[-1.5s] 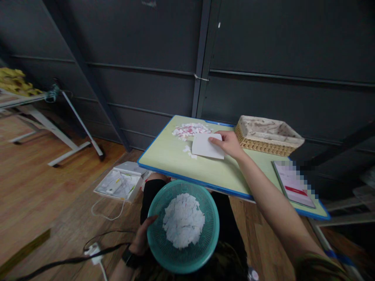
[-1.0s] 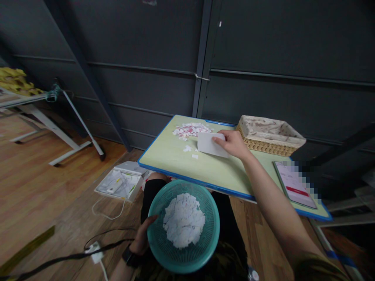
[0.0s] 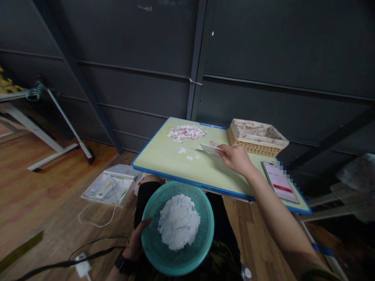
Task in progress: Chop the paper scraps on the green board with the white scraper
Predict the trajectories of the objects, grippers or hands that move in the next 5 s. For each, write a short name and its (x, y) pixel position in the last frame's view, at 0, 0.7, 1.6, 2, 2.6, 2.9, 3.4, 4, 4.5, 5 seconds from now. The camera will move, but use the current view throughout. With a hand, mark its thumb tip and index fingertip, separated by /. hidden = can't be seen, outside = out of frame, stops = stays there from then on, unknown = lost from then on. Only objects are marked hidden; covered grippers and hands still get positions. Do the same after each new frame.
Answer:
white plastic scraper: (212, 150) (219, 142) (204, 152) (204, 160) (204, 164) (201, 174) (196, 147) (198, 182) (194, 159) (198, 169)
teal colander with white scraps: (178, 228) (178, 228) (179, 228) (179, 228) (179, 217) stops
small bunch of white paper scraps: (186, 153) (186, 153) (186, 153) (185, 156) (187, 166) (181, 174) hidden hidden hidden hidden
left hand: (154, 220)/(157, 222) (152, 222)/(155, 219) (155, 220)/(159, 217) (155, 220)/(159, 219) (155, 210)/(158, 211) (154, 206)/(158, 199) (152, 207)/(156, 198) (153, 206)/(158, 199) stops
right hand: (218, 152)/(217, 152) (224, 139)/(224, 141) (210, 154)/(209, 156) (212, 160)/(211, 162) (213, 166)/(212, 167) (208, 178)/(204, 178) (203, 148)/(202, 149) (205, 184)/(197, 184) (202, 161)/(199, 162) (207, 171)/(202, 171)

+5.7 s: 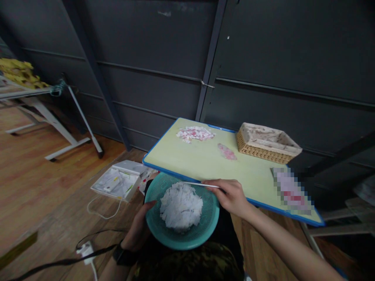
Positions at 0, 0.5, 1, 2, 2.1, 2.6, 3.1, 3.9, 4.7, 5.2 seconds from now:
white plastic scraper: (202, 185) (200, 139) (199, 141) (200, 143) (201, 142) (201, 143) (202, 144) (211, 143) (203, 148) (205, 149)
teal colander with white scraps: (182, 210) (179, 217) (181, 222) (180, 223) (180, 223) (180, 222) (179, 223) (180, 222) (179, 220) (178, 217)
left hand: (159, 202)/(164, 196) (158, 207)/(161, 205) (158, 215)/(158, 215) (157, 215)/(161, 212) (157, 214)/(161, 212) (157, 214)/(159, 215) (157, 214)/(158, 217) (156, 215)/(158, 214) (157, 213)/(162, 208) (155, 209)/(160, 203)
right hand: (211, 188)/(202, 186) (207, 140)/(204, 138) (205, 141)/(204, 140) (207, 141)/(206, 139) (207, 141)/(206, 139) (206, 142)/(204, 141) (207, 141)/(206, 142) (216, 139)/(215, 138) (208, 143)/(209, 144) (208, 143)/(208, 145)

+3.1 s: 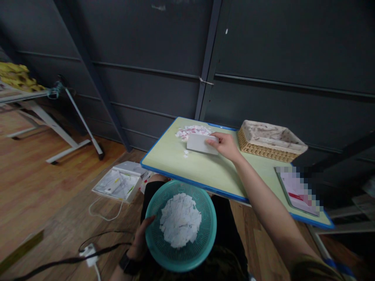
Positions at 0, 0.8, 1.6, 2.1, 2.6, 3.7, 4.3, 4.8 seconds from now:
white plastic scraper: (202, 144) (212, 142) (203, 147) (205, 149) (209, 147) (205, 146) (197, 150) (186, 167)
teal colander with white scraps: (180, 226) (181, 225) (180, 223) (179, 219) (179, 219) hidden (177, 215) (178, 217)
left hand: (157, 217)/(158, 220) (156, 218)/(158, 217) (157, 216)/(162, 210) (155, 212)/(160, 205) (154, 209)/(158, 199) unknown
right hand: (207, 141)/(206, 141) (216, 138)/(216, 137) (208, 142)/(209, 144) (208, 143)/(209, 145) (212, 143)/(213, 145) (209, 142)/(209, 142) (201, 146)/(203, 146) (191, 162)/(192, 161)

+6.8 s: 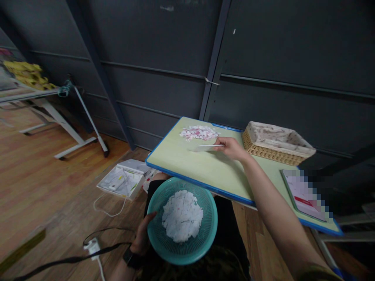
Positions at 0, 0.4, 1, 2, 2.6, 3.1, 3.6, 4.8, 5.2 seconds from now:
white plastic scraper: (209, 147) (198, 145) (202, 150) (208, 133) (203, 136) (200, 136) (205, 134) (199, 135) (197, 137)
right hand: (213, 148)/(217, 150) (207, 150)/(201, 146) (210, 158)/(205, 152) (214, 129)/(214, 128) (207, 134)/(207, 131) (205, 135)/(204, 132) (211, 131)/(211, 129) (205, 135)/(204, 132) (202, 136)/(201, 134)

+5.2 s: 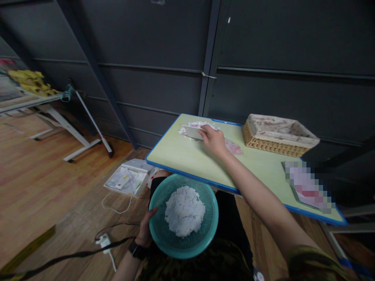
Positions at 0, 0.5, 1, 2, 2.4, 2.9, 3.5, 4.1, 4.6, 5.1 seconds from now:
white plastic scraper: (195, 133) (192, 134) (198, 134) (200, 132) (194, 136) (202, 136) (190, 140) (182, 155) (184, 142) (247, 122)
teal colander with white scraps: (183, 215) (184, 215) (183, 216) (183, 216) (183, 215) (178, 208) (172, 199) (173, 200) (171, 202) (176, 209)
right hand: (200, 132)/(199, 130) (198, 133)/(196, 131) (204, 130)/(203, 128) (206, 129)/(206, 127) (201, 135)/(203, 135) (208, 133)/(213, 134) (196, 140)/(201, 141) (186, 152)/(195, 151) (193, 137)/(196, 137) (251, 125)/(250, 124)

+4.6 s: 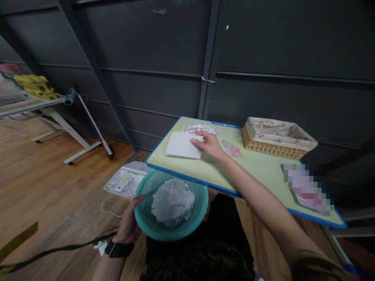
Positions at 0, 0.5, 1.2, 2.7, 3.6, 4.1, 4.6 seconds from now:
white plastic scraper: (184, 145) (247, 125) (241, 133) (202, 165) (185, 150) (192, 134) (195, 136)
teal colander with white scraps: (171, 205) (176, 212) (178, 213) (180, 210) (180, 211) (181, 215) (181, 215)
left hand: (147, 197)/(150, 196) (154, 201)/(157, 194) (154, 203)/(160, 196) (156, 201)/(159, 192) (158, 204)/(163, 199) (159, 208)/(158, 206) unknown
right hand: (193, 140)/(196, 140) (250, 128)/(249, 127) (246, 129)/(246, 127) (209, 163)/(206, 161) (195, 155)/(193, 154) (200, 134)/(198, 134) (201, 136)/(202, 137)

